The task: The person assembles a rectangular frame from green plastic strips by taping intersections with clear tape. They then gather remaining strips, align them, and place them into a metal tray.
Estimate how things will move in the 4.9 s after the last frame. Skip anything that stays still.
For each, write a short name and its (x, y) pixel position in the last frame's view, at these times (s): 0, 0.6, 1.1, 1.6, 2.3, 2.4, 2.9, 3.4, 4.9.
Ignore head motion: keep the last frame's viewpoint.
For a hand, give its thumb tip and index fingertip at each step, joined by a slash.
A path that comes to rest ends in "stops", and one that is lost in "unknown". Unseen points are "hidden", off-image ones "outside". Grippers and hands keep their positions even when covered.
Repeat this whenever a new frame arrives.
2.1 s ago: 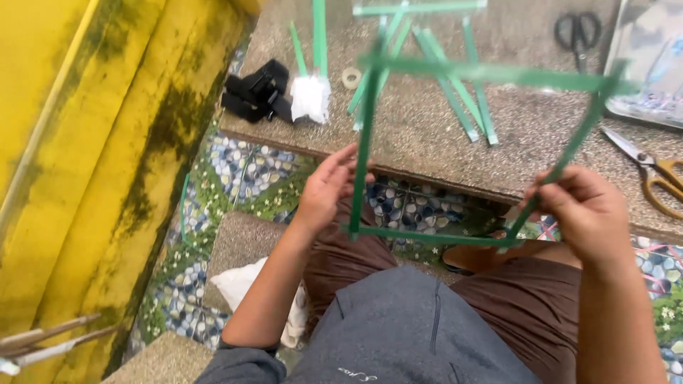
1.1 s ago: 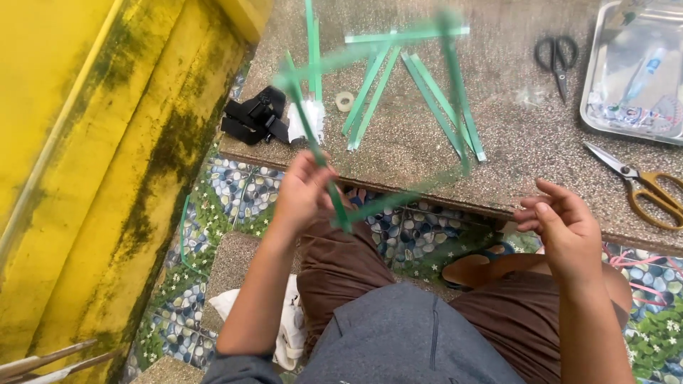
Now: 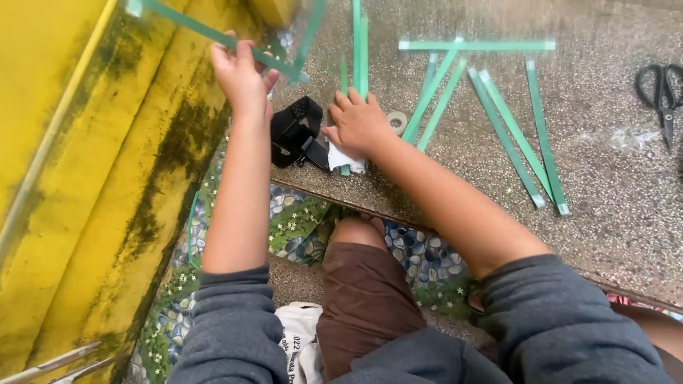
square frame of green strips: (240, 9) (328, 22) (348, 37) (351, 41) stops
white tissue: (346, 155) (382, 166) (388, 169) (397, 166) stops
bundle of green strips: (520, 135) (520, 135) (520, 135) (520, 135) (511, 119) (505, 124) (499, 125) (494, 129) (470, 135)
green plastic strip: (427, 85) (434, 99) (446, 107) (494, 165) stops
green plastic strip: (432, 91) (450, 93) (453, 98) (454, 108) stops
green plastic strip: (344, 77) (416, 91) (422, 95) (413, 113) stops
green plastic strip: (364, 59) (420, 63) (426, 63) (426, 69) stops
green plastic strip: (356, 43) (408, 41) (415, 41) (425, 57) stops
green utility knife: (346, 160) (371, 181) (378, 185) (380, 193) stops
left hand: (240, 45)/(238, 36) (316, 68)/(310, 67) (342, 99)/(332, 102) (437, 264)/(440, 264) (459, 186)/(461, 171) (473, 194)/(477, 181) (484, 223)/(486, 210) (477, 115)/(474, 105) (484, 107)/(491, 118)
right hand: (318, 127)/(326, 102) (374, 148)/(392, 122) (392, 157)/(402, 128) (540, 201)/(574, 177) (539, 186)/(546, 175) (540, 185)/(546, 173) (539, 190)/(544, 179) (540, 184)/(544, 174) (553, 190)/(556, 199)

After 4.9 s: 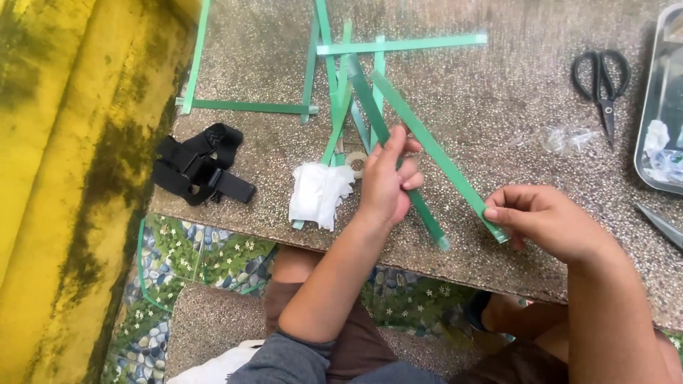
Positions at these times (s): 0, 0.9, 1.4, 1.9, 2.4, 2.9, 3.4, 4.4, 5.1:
bundle of green strips: (397, 153) (409, 156) (284, 127) (312, 128) (375, 144) (421, 151) (313, 123) (293, 120) (367, 145)
green plastic strip: (359, 123) (359, 123) (359, 123) (380, 145) (510, 140) (426, 156) hidden hidden hidden
green plastic strip: (378, 107) (378, 107) (378, 107) (378, 107) (378, 107) (378, 107) (378, 107) (388, 134) (367, 143)
left hand: (397, 128)/(408, 139) (405, 131)/(419, 139) (271, 107)/(296, 136) (294, 100)/(320, 119) (382, 115)/(390, 133) (429, 133)/(435, 146) (299, 105)/(328, 124) (273, 104)/(301, 119) (366, 120)/(372, 133)
right hand: (486, 216)/(489, 225) (462, 218)/(454, 216) (440, 215)/(440, 203) (416, 212)/(419, 195) (541, 238)/(537, 241) (471, 237)/(466, 239) (444, 216)/(442, 202) (423, 202)/(426, 187) (426, 196)/(424, 199)

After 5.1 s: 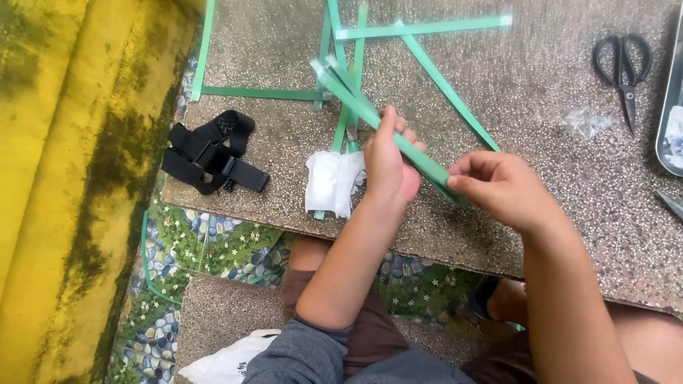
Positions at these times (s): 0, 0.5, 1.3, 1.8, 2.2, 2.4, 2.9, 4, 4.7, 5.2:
bundle of green strips: (388, 132) (380, 128) (384, 122) (379, 120) (383, 126) (382, 122) (388, 123) (314, 103) (270, 102) (276, 91)
green plastic strip: (424, 28) (416, 30) (416, 29) (412, 83) hidden hidden hidden hidden hidden hidden
green plastic strip: (343, 123) (343, 123) (343, 123) (343, 123) (343, 123) (343, 123) (343, 123) hidden (342, 112) (388, 63)
left hand: (389, 106)/(395, 119) (366, 97)/(385, 109) (365, 105)/(390, 106) (365, 96)/(380, 106) (363, 105)/(382, 111) (360, 109)/(383, 110) (372, 106)/(393, 107) (293, 99)/(331, 98) (253, 99)/(282, 89) (267, 94)/(296, 95)
right hand: (450, 183)/(448, 187) (479, 40)/(477, 35) (478, 53)/(475, 40) (446, 137)/(450, 142) (497, 105)/(499, 109) (476, 141)/(485, 135) (482, 123)/(483, 136) (407, 164)/(400, 154) (334, 91)/(361, 97) outside/(455, 3)

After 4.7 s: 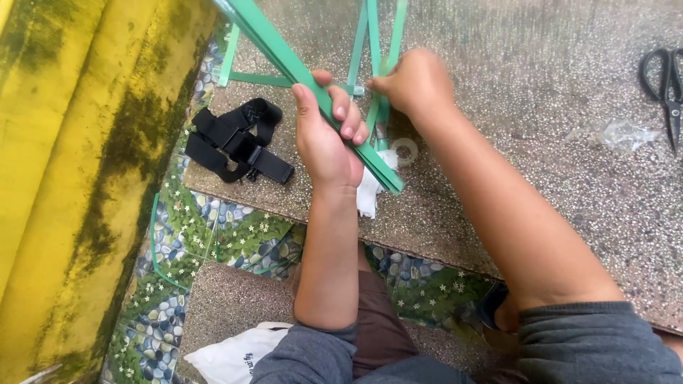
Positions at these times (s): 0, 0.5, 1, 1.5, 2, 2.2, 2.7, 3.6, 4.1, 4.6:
bundle of green strips: (313, 91) (320, 80) (431, 97) (554, 178) (591, 197) (583, 200) (581, 168) (478, 111) (547, 157) (545, 166)
green plastic strip: (376, 107) (435, 59) (594, 226) (632, 212) (614, 204) hidden hidden hidden hidden hidden
green plastic strip: (395, 45) (395, 45) (395, 45) (395, 45) (395, 45) (395, 45) (395, 45) (585, 66) outside outside
left hand: (296, 86)/(326, 78) (311, 82)/(341, 85) (424, 86)/(453, 94) (573, 183)/(581, 182) (594, 209)/(594, 204) (582, 202)/(583, 205) (587, 192)/(610, 190) (498, 127)/(504, 122) (565, 209)/(560, 189) (555, 217)/(559, 200)
right hand: (369, 84)/(398, 93) outside (632, 152)/(626, 150) (657, 154)/(667, 139) (648, 158)/(669, 142) (628, 156)/(650, 138) (445, 89)/(444, 91) (637, 37)/(644, 60) outside outside

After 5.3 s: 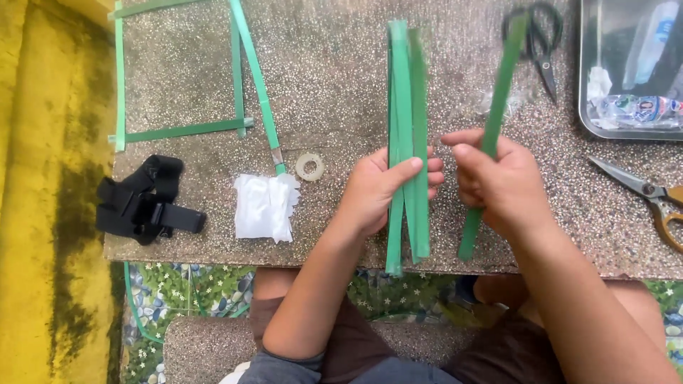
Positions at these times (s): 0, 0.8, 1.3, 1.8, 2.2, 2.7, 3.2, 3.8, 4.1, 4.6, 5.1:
bundle of green strips: (406, 149) (405, 161) (414, 168) (414, 174) (409, 172) (408, 170) (401, 165) (401, 159) (407, 162) (406, 174) (408, 173)
green plastic strip: (493, 133) (500, 163) (472, 172) hidden hidden hidden hidden hidden hidden hidden hidden
left hand: (425, 162)/(433, 153) (419, 159)/(429, 143) (434, 170)/(442, 154) (424, 160)/(434, 147) (423, 160)/(425, 154) (423, 161)/(421, 151) (409, 155)/(420, 133) (429, 162)/(423, 145) (431, 162)/(431, 147) (435, 165)/(435, 147) (425, 162)/(435, 148)
right hand: (458, 151)/(449, 139) (503, 126)/(497, 124) (462, 153)/(452, 133) (461, 139)/(467, 142) (467, 146)/(459, 139) (437, 156)/(447, 162) (447, 153)/(448, 156) (439, 149)/(439, 149) (443, 145)/(447, 151) (443, 143)/(450, 145) (488, 130)/(473, 132)

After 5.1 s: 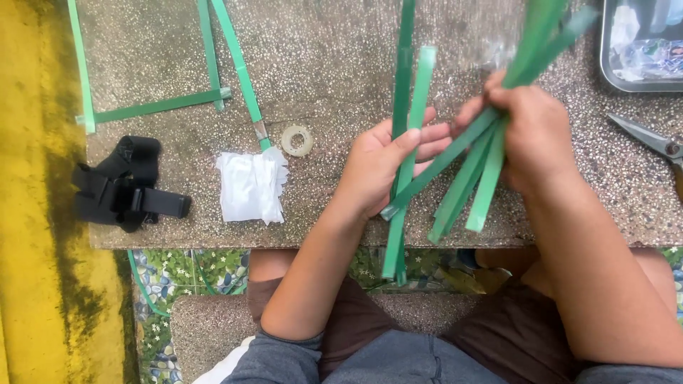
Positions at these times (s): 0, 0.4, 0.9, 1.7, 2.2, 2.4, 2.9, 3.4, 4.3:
bundle of green strips: (403, 144) (402, 138) (396, 145) (396, 132) (416, 145) (426, 143) (431, 163) (413, 170) (582, 106)
left hand: (422, 132)/(433, 114) (428, 134)/(437, 145) (416, 122)/(429, 111) (399, 108)/(421, 98) (399, 111)/(431, 101) (404, 115)/(433, 112) (411, 118)/(429, 112) (409, 126)/(420, 115) outside
right hand: (494, 90)/(477, 94) (427, 119)/(433, 139) (509, 76)/(500, 81) (434, 119)/(425, 125) (419, 128)/(412, 159) (421, 131)/(411, 156) (423, 145)/(404, 163) (392, 189)/(416, 199) (482, 166)/(495, 125)

